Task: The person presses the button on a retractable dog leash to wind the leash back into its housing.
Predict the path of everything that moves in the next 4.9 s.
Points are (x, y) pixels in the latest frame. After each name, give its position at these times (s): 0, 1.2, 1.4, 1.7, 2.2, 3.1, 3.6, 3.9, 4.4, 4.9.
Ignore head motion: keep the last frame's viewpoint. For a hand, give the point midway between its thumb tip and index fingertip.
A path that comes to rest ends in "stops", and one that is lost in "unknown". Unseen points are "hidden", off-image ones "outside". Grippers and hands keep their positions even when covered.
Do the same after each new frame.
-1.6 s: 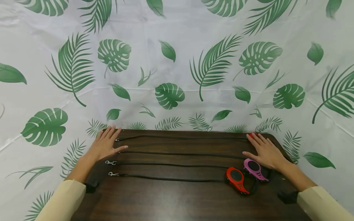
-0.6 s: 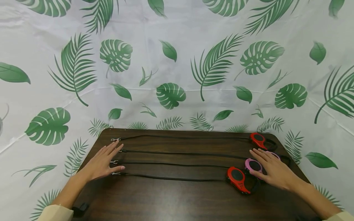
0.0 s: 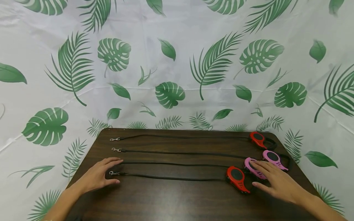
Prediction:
red retractable dog leash: (238, 178) (238, 178) (238, 178) (238, 178) (238, 177) (241, 168) (242, 170) (242, 169) (243, 166) (244, 165)
left hand: (123, 171) (124, 173) (124, 172) (123, 172) (122, 170) (126, 166) (125, 162) (125, 160) (124, 158) (124, 157)
right hand: (252, 173) (243, 184) (242, 184) (241, 184) (241, 183) (246, 166) (247, 162) (248, 160) (249, 157) (250, 156)

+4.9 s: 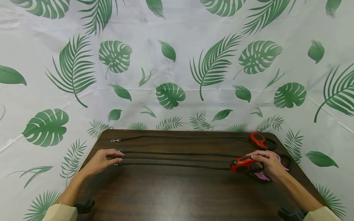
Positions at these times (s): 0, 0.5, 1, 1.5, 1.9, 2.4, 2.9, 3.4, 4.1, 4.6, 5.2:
red retractable dog leash: (244, 165) (242, 164) (238, 164) (234, 163) (229, 162) (225, 162) (221, 162) (216, 164) (209, 165) (206, 165) (203, 165)
left hand: (125, 158) (126, 157) (128, 157) (131, 157) (132, 158) (134, 159) (138, 160) (143, 160) (150, 162) (155, 161) (161, 161)
right hand: (251, 156) (248, 155) (246, 155) (241, 154) (237, 153) (232, 153) (227, 154) (223, 156) (217, 157) (214, 158) (211, 159)

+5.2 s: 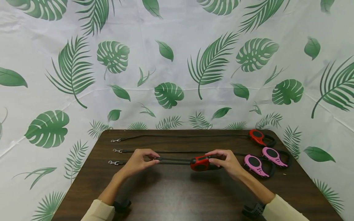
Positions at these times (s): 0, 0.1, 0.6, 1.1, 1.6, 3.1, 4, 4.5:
red retractable dog leash: (202, 163) (202, 163) (198, 164) (194, 164) (191, 165) (190, 166) (187, 177) (186, 178)
left hand: (161, 160) (162, 160) (167, 162) (171, 162) (175, 164) (182, 167) (181, 173) (180, 173)
right hand: (210, 157) (209, 157) (205, 158) (202, 158) (198, 159) (197, 161) (193, 168) (193, 168)

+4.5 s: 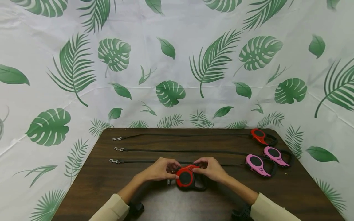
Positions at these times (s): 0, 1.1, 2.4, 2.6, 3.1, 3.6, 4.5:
left hand: (181, 172) (181, 176) (155, 162) (148, 161) (137, 158) (130, 156) (126, 156)
right hand: (194, 167) (196, 170) (218, 164) (224, 164) (241, 162) (254, 163) (264, 170)

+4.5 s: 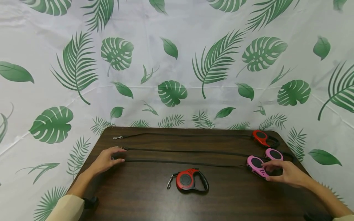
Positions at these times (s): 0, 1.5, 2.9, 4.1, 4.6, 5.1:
pink retractable dog leash: (258, 165) (258, 165) (259, 160) (258, 156) stops
left hand: (127, 155) (124, 160) (121, 154) (119, 148) stops
right hand: (266, 172) (262, 172) (263, 160) (263, 150) (266, 146) (267, 147)

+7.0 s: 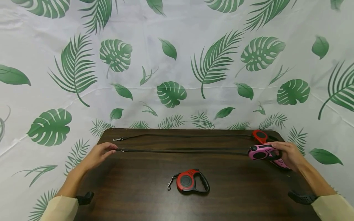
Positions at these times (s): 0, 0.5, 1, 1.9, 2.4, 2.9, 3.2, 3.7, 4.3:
pink retractable dog leash: (262, 152) (261, 153) (258, 152) (250, 151) (244, 151) (237, 150) (233, 149) (227, 148) (221, 148)
left hand: (118, 150) (119, 150) (122, 149) (127, 148) (130, 148) (133, 148) (136, 148) (139, 148) (142, 148)

